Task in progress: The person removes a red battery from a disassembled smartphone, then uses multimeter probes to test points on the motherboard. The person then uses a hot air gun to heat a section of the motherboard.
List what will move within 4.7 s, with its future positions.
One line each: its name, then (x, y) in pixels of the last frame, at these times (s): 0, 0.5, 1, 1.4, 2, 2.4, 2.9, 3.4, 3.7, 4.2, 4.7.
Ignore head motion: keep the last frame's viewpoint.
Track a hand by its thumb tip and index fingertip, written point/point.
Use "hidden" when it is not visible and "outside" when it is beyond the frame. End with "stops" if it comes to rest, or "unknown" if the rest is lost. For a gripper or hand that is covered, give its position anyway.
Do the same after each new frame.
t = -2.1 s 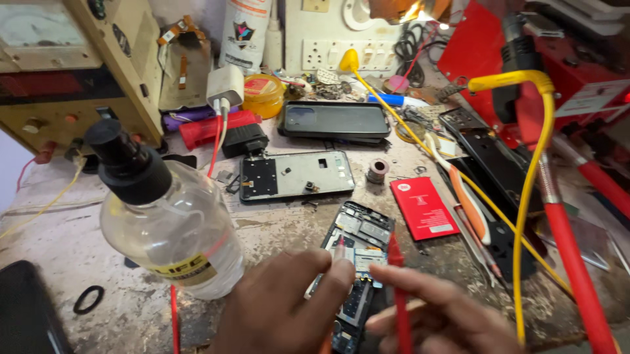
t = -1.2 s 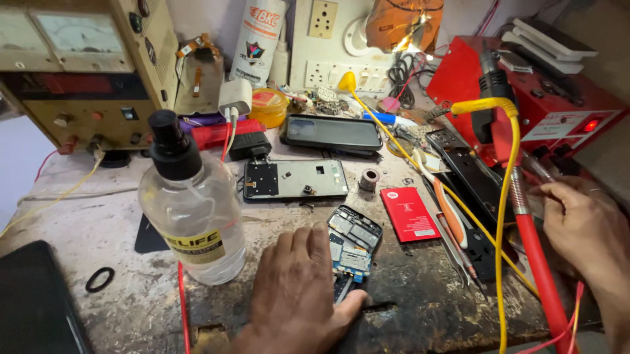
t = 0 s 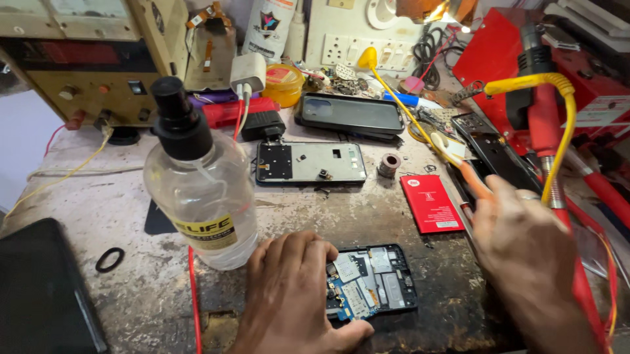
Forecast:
disassembled smartphone with exposed motherboard: (354, 285) (357, 283) (356, 281) (362, 280) (368, 272) (368, 275) (367, 271) (366, 270) (367, 269) (370, 265) (374, 270)
orange and white toothbrush: (474, 183) (400, 307) (387, 300) (435, 249) (436, 258) stops
red and black hot air gun: (541, 98) (541, 98) (541, 98) (541, 98) (541, 98) (541, 98) (552, 95) outside (565, 134) outside outside
left hand: (361, 325)/(327, 251) (359, 321)/(329, 247) (356, 316)/(330, 244) (364, 316)/(343, 241) (371, 316)/(361, 220) (376, 313)/(363, 215) (374, 308)/(354, 201) (373, 309)/(351, 198) (372, 307)/(350, 198) (371, 306)/(353, 201) (377, 305)/(357, 200)
right hand: (488, 208)/(492, 193) (410, 350)/(405, 312) (412, 344)/(406, 310) (453, 283)/(460, 254) (507, 254)/(515, 229) (582, 138)/(521, 143) (598, 108)/(570, 98) outside (590, 199)/(623, 166) outside outside

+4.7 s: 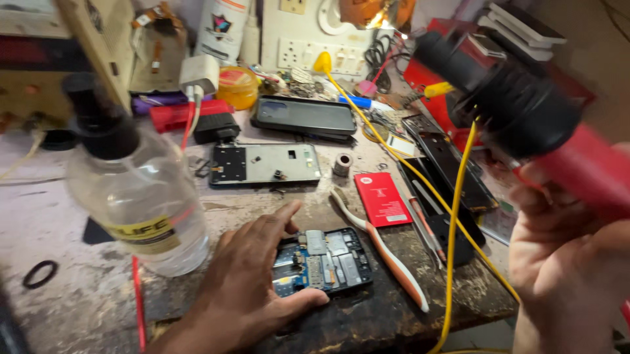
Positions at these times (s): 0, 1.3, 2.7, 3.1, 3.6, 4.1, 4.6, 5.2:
red and black hot air gun: (561, 143) (446, 195) (390, 165) stops
left hand: (320, 298)/(298, 196) (313, 302)/(284, 198) (314, 292)/(283, 187) stops
right hand: outside/(587, 178) (523, 193)/(499, 136) (438, 150)/(435, 118) (437, 147)/(434, 118) (435, 150)/(434, 115) (436, 149)/(433, 117) (433, 147)/(429, 117) (436, 145)/(434, 113)

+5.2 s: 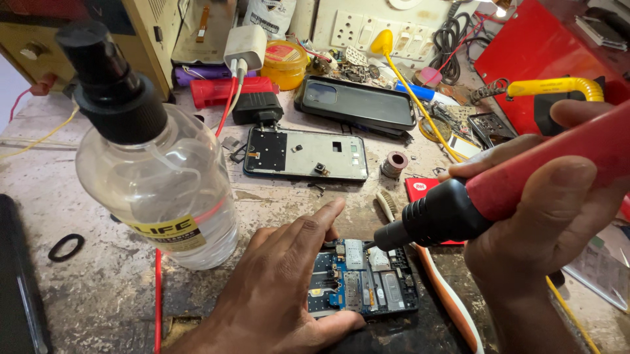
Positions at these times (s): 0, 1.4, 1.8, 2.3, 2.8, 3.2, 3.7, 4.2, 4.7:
disassembled smartphone with exposed motherboard: (352, 280) (353, 280) (354, 280) (353, 276) (353, 278) (354, 279) (356, 273) (360, 270) (361, 269)
red and black hot air gun: (488, 197) (494, 196) (500, 197) (508, 201) (512, 205) (525, 203) (530, 203) (524, 205) (522, 202)
left hand: (351, 320)/(334, 197) (352, 320)/(334, 196) (352, 319)/(335, 197) (354, 314)/(330, 193) (357, 320)/(331, 192) (357, 319)/(333, 195) (359, 313)/(343, 188) stops
right hand: (574, 180)/(555, 127) (579, 181)/(556, 130) (592, 182)/(563, 134) (600, 196)/(575, 138) (604, 198)/(573, 141) (607, 196)/(583, 135) (612, 200)/(593, 142) (606, 199)/(586, 141) (602, 201)/(584, 143)

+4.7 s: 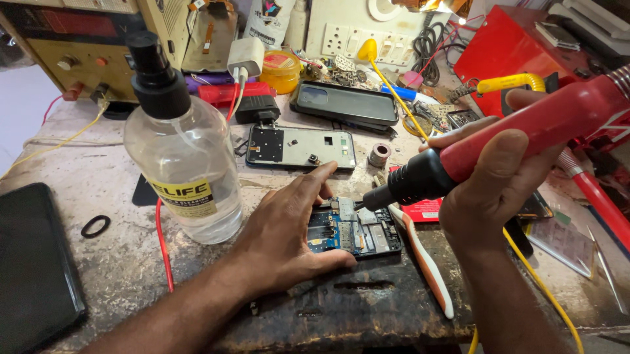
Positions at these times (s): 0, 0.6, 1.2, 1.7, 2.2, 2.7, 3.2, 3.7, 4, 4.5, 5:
right hand: (512, 144)/(510, 109) (508, 142)/(515, 108) (510, 138)/(515, 106) (512, 137)/(520, 106) (509, 138)/(521, 106) (511, 135)/(519, 106) (508, 136)/(520, 104) (509, 134)/(515, 104) (513, 134)/(517, 104) (513, 129)/(514, 102) (511, 134)/(526, 100)

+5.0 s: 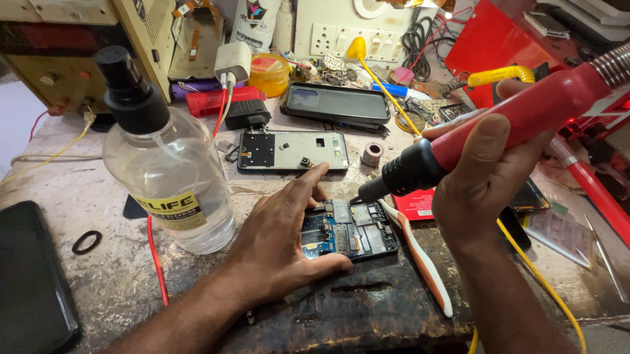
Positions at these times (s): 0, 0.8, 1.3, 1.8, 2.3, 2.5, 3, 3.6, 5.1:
right hand: (495, 132)/(510, 96) (494, 132)/(511, 98) (493, 131)/(500, 100) (495, 132)/(498, 101) (502, 128)/(503, 97) (502, 130)/(507, 100) (498, 132)/(506, 101) (495, 132)/(503, 98) (495, 131)/(499, 101)

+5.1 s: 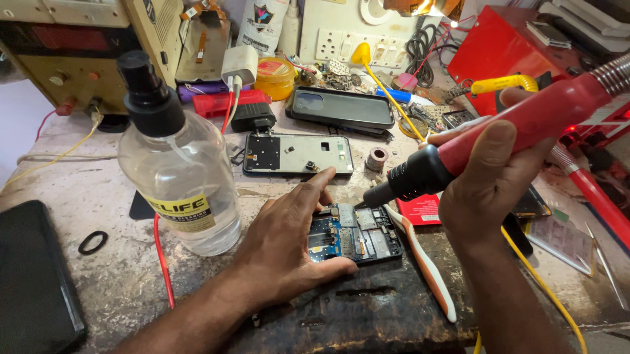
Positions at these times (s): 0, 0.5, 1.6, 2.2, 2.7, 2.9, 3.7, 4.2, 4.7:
red and black hot air gun: (463, 153) (464, 151) (462, 151) (461, 152) (466, 149) (462, 151) outside (546, 80) (538, 80)
right hand: (502, 138)/(505, 108) (504, 139)/(505, 108) (502, 136)/(513, 105) (500, 137)/(502, 106) (508, 135)/(508, 105) (505, 137)/(504, 107) outside (589, 88)/(566, 92) (588, 189)/(553, 177)

